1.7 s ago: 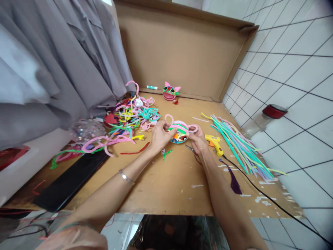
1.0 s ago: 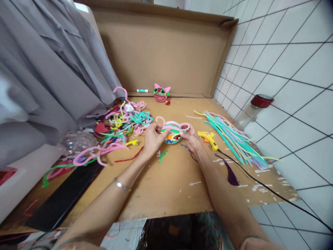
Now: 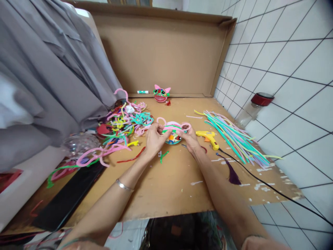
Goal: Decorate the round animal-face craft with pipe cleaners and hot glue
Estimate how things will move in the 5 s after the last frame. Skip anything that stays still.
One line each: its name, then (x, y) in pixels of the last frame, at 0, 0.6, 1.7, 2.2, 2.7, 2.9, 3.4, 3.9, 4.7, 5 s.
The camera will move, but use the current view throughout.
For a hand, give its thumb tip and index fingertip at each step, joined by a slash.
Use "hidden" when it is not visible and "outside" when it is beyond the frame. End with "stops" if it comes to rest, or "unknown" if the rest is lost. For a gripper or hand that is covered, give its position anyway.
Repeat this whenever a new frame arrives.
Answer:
left hand: (170, 130)/(163, 130) (170, 130)/(165, 131) (168, 127)/(164, 129) (169, 127)/(165, 129) (171, 128)/(166, 129) (170, 129)/(166, 129) (168, 127)/(167, 129) (164, 133)/(170, 127) stops

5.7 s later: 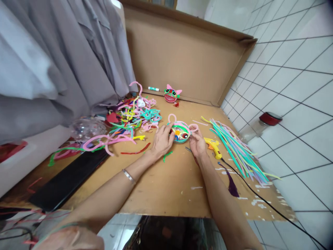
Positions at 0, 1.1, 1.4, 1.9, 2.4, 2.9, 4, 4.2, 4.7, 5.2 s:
left hand: (173, 133)/(174, 124) (175, 134)/(176, 126) (177, 135)/(176, 127) (176, 134)/(176, 128) (176, 133)/(175, 128) (174, 132)/(175, 130) (178, 133)/(176, 130) (178, 132)/(174, 130) (179, 133)/(177, 130) (179, 138)/(181, 133)
right hand: (191, 132)/(193, 128) (188, 134)/(192, 128) (186, 136)/(191, 129) (186, 135)/(191, 129) (186, 134)/(193, 130) (186, 134)/(193, 129) (185, 133)/(197, 123) (191, 129)/(198, 123) (184, 132)/(199, 123) (188, 132)/(198, 127)

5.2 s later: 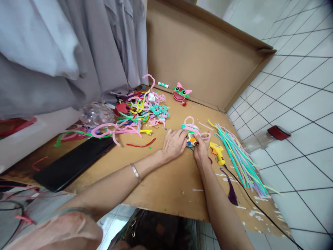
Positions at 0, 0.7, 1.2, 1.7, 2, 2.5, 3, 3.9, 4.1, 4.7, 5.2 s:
left hand: (186, 138)/(189, 134) (181, 140)/(187, 132) (178, 138)/(183, 131) (179, 138)/(185, 131) (179, 138)/(185, 131) (182, 139)/(185, 129) (181, 136)/(182, 128) (179, 136)/(182, 128) (180, 136)/(182, 128) (178, 137)/(185, 130) (177, 138)/(185, 132)
right hand: (195, 133)/(206, 130) (195, 133)/(207, 129) (195, 133)/(207, 128) (194, 133)/(207, 128) (194, 133)/(206, 129) (194, 133)/(207, 129) (202, 130)/(202, 132) (194, 135)/(203, 127) stops

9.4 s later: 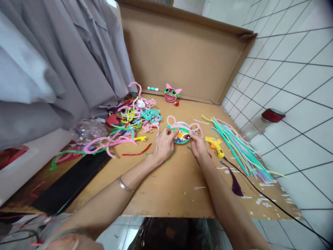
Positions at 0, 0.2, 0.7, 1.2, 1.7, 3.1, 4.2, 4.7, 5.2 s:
left hand: (170, 138)/(178, 130) (171, 139)/(179, 131) (172, 140)/(180, 131) (173, 140)/(181, 132) (170, 139)/(176, 128) (174, 132)/(172, 130) stops

